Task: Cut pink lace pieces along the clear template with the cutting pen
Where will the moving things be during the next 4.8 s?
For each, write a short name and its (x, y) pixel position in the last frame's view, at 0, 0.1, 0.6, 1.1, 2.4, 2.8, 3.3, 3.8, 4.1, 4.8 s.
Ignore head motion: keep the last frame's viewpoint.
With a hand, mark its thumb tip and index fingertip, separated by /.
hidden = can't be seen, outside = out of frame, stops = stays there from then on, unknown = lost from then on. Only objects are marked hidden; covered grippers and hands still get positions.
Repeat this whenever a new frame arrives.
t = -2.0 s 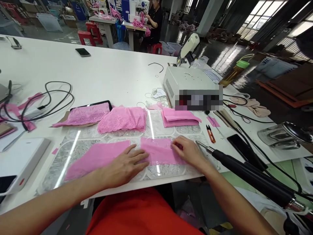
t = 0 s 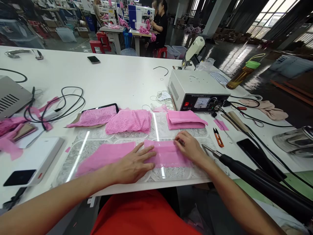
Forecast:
left hand: (149, 169)/(152, 168) (149, 169)/(152, 169) (149, 171)/(151, 170) (149, 171)/(151, 170) (150, 168)/(154, 166) (172, 164)/(180, 154) (174, 170)/(185, 158) (175, 171)/(185, 162) (172, 167)/(177, 161) (149, 165)/(148, 165)
right hand: (175, 143)/(174, 144) (172, 143)/(171, 143) (152, 147)/(152, 143) (152, 139)/(151, 138) (182, 144)/(179, 144) (194, 167)/(188, 161) (198, 168)/(193, 162) (200, 165)/(196, 163) (198, 164)/(194, 162) (195, 162)/(192, 162)

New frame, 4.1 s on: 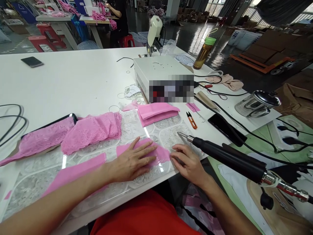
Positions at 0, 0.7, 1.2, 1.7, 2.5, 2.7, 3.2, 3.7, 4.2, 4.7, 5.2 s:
black cutting pen with metal tip: (230, 159) hidden hidden hidden (230, 157) (231, 155) (246, 158) (237, 158) (236, 157) (237, 159) (192, 162)
left hand: (149, 170)/(154, 160) (123, 177)/(124, 177) (120, 175)/(124, 176) (121, 175)/(122, 179) (154, 164)/(165, 160) (153, 164)/(163, 160) (153, 164)/(164, 161) (153, 164)/(164, 161) (153, 164)/(164, 161) (148, 165)/(158, 155) (110, 181)/(126, 172)
right hand: (174, 157)/(170, 156) (171, 156)/(168, 156) (173, 157)/(169, 157) (173, 159)/(169, 159) (200, 152)/(214, 142) (209, 149)/(220, 139) (232, 150)/(225, 135) (221, 153)/(212, 147) (218, 152)/(215, 148) (228, 159)/(223, 148) (194, 165)/(187, 151)

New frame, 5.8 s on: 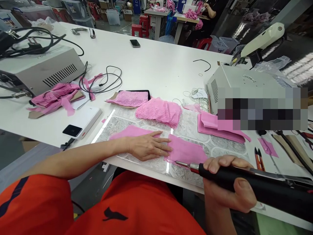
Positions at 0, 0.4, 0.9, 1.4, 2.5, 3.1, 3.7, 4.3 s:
black cutting pen with metal tip: (259, 188) (252, 182) (243, 178) (237, 178) outside outside outside (256, 189)
left hand: (159, 157)/(171, 160) (159, 158)/(170, 160) (157, 159)/(169, 160) (157, 164)/(169, 161) (154, 164)/(168, 157) (157, 163)/(173, 158) (158, 168)/(171, 159) (157, 169)/(170, 158)
right hand: (236, 179)/(235, 164) (228, 174)/(225, 161) (220, 172)/(216, 159) (212, 169)/(211, 157) (279, 199)/(279, 182) outside (311, 230)/outside (230, 181)/(228, 168)

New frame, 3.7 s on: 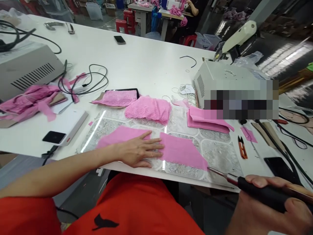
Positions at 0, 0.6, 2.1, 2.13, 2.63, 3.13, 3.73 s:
black cutting pen with metal tip: (286, 200) (237, 175) (210, 168) (209, 168) (199, 165) (195, 164) (195, 160)
left hand: (151, 167)/(163, 157) (150, 168)/(162, 155) (130, 158)/(141, 152) (129, 158)/(141, 153) (129, 163)/(140, 154) (129, 166)/(141, 154) (117, 154)/(128, 146)
right hand: (282, 202)/(286, 195) (216, 171)/(214, 158) (192, 165)/(191, 153) (190, 164)/(189, 153) (183, 161)/(183, 151) (180, 160)/(180, 149) (179, 158)/(180, 150)

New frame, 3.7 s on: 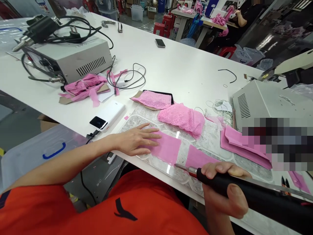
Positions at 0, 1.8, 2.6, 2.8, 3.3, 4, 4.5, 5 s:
black cutting pen with metal tip: (257, 195) (208, 166) (158, 146) (156, 145) (154, 144) (197, 133) (211, 131) (249, 153)
left hand: (149, 153)/(160, 147) (122, 138)/(133, 142) (118, 139)/(130, 144) (118, 140)/(130, 144) (119, 139)/(130, 144) (125, 142)/(135, 141) (147, 142)/(152, 139) (165, 154)/(171, 150)
right hand: (230, 183)/(231, 174) (207, 162)/(207, 153) (141, 140)/(146, 133) (140, 139)/(145, 133) (138, 139)/(144, 135) (179, 124)/(184, 122) (192, 123)/(197, 120) (223, 141)/(228, 136)

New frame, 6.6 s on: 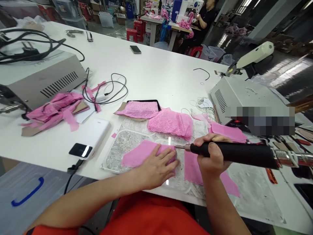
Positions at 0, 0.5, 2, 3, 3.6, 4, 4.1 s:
black cutting pen with metal tip: (234, 153) (209, 146) (179, 143) (167, 148) (161, 151) (154, 153) (154, 153)
left hand: (177, 174)/(179, 162) (135, 161)/(142, 154) (123, 173)/(129, 166) (121, 176)/(127, 169) stops
right hand: (210, 143)/(215, 142) (188, 136)/(193, 133) (159, 137)/(165, 134) (147, 144)/(153, 139) (141, 147)/(148, 143) (134, 150)/(140, 146) (134, 150)/(140, 146)

